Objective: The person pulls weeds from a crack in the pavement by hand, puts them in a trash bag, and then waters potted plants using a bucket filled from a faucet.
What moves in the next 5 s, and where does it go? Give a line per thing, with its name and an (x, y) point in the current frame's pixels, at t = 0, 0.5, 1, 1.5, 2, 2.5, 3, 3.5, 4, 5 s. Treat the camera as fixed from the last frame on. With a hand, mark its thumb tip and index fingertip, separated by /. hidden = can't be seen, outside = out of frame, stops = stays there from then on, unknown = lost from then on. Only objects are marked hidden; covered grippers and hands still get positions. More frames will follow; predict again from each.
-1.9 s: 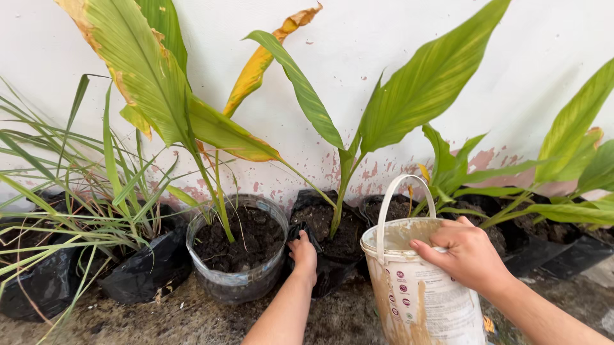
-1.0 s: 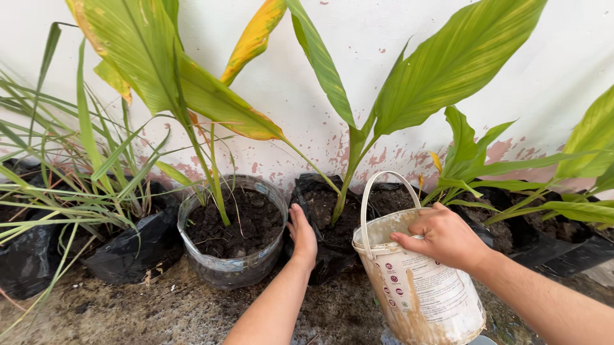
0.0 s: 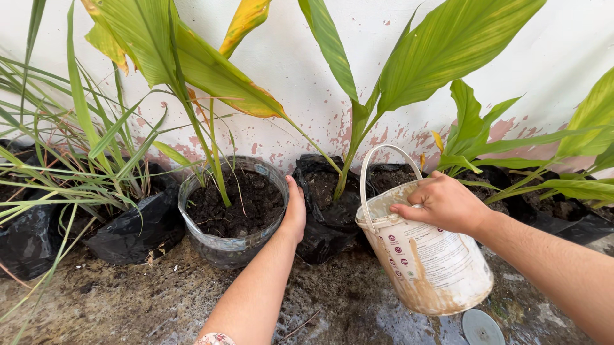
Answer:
white plastic bucket: (424, 247) (419, 242) (488, 276) (464, 249) (463, 235) (463, 236) (456, 235) (452, 233) (457, 234) (458, 231)
left hand: (288, 178)/(293, 185) (305, 198)/(293, 195) (376, 219)/(371, 199) (359, 226)/(364, 206) (371, 227)/(376, 221) (371, 233)/(376, 227) (369, 235)/(377, 229) (370, 235)/(375, 234) (371, 233)/(378, 232) (375, 236)/(377, 227)
right hand: (396, 215)/(415, 215) (425, 202)/(456, 214) (483, 235)/(520, 245) (453, 214)/(490, 216) (431, 192)/(451, 196) (426, 195)/(457, 198) (419, 192)/(443, 194) (414, 187)/(443, 191) (416, 188)/(451, 193) (437, 199)/(464, 194)

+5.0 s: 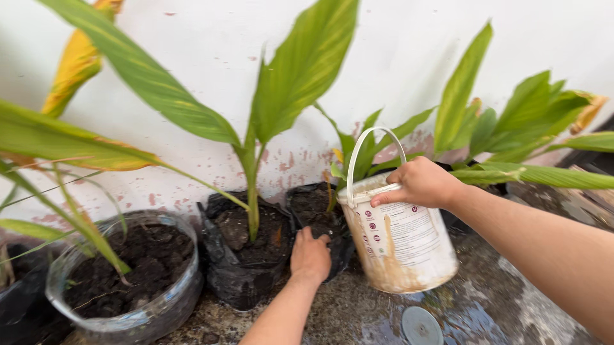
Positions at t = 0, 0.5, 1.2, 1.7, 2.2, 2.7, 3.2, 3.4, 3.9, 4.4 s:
white plastic bucket: (399, 235) (462, 268) (544, 271) (515, 238) (499, 219) (488, 204) (491, 201) (500, 207) (519, 210) outside
left hand: (326, 251)/(327, 241) (373, 236)/(370, 235) (411, 225)/(401, 201) (391, 220)/(389, 194) (381, 216)/(385, 214) (377, 217)/(381, 215) (378, 218)/(382, 215) (382, 216)/(383, 214) (404, 188)/(417, 172) outside/(595, 129)
right hand: (373, 206)/(399, 194) (487, 242)/(490, 235) (511, 231)/(531, 227) (469, 195)/(498, 194) (442, 186)/(472, 176) (428, 183)/(450, 166) (429, 188)/(452, 169) (446, 192)/(463, 171) (567, 232)/(555, 212) outside

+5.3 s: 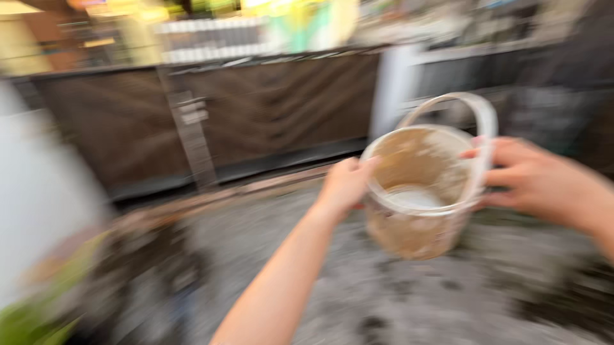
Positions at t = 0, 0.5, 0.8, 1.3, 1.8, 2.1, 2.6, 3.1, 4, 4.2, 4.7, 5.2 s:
white plastic bucket: (420, 190) outside outside outside outside outside outside outside outside outside outside outside
left hand: (375, 159)/(370, 176) outside/(599, 177) outside outside outside outside outside outside outside outside outside outside
right hand: (485, 209)/(467, 184) outside outside outside outside outside outside outside outside outside outside outside

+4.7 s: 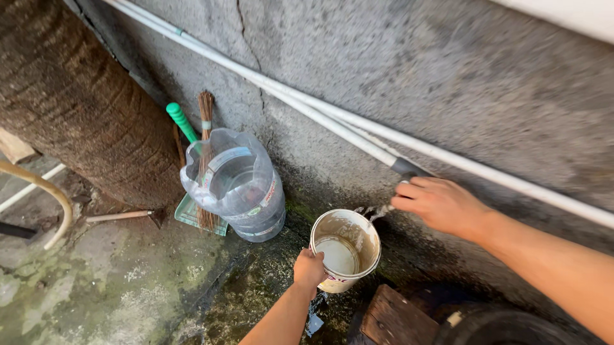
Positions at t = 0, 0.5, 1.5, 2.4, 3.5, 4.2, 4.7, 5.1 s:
white plastic bucket: (344, 249) (322, 264) (312, 268) (308, 248) stops
metal faucet handle: (403, 188) (401, 189) (413, 167) (413, 167) (413, 167) (413, 167) hidden hidden
left hand: (323, 252)/(321, 256) (311, 278)/(308, 282) (327, 251)/(331, 249) (362, 199)/(364, 194) (1, 296)/outside (64, 215)/(69, 204) (172, 150)/(167, 148) (207, 139)/(202, 122)
right hand: (416, 208)/(401, 205) (406, 210)/(399, 206) (377, 208)/(367, 209) (394, 209)/(382, 198) (201, 187)/(196, 165) (217, 150)/(221, 130) (221, 130)/(221, 118) (224, 131)/(224, 121)

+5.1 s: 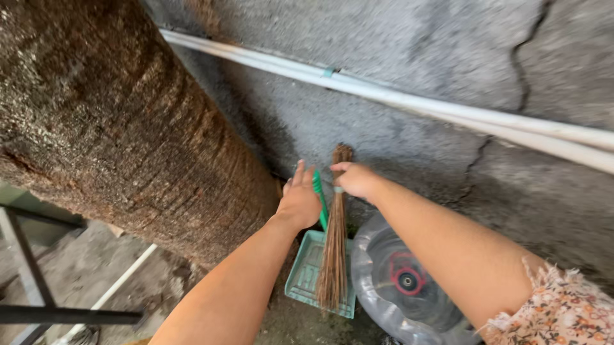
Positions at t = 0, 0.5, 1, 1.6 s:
brown stick broom: (336, 230) (336, 222) (321, 231) outside
green dustpan: (315, 261) (315, 255) (320, 268) outside
left hand: (313, 195)/(305, 171) (318, 195)/(318, 172) (307, 206)/(308, 184) (230, 341)/(200, 328)
right hand: (332, 183)/(328, 167) (332, 178)/(336, 162) (326, 195)/(327, 170) (248, 337)/(218, 312)

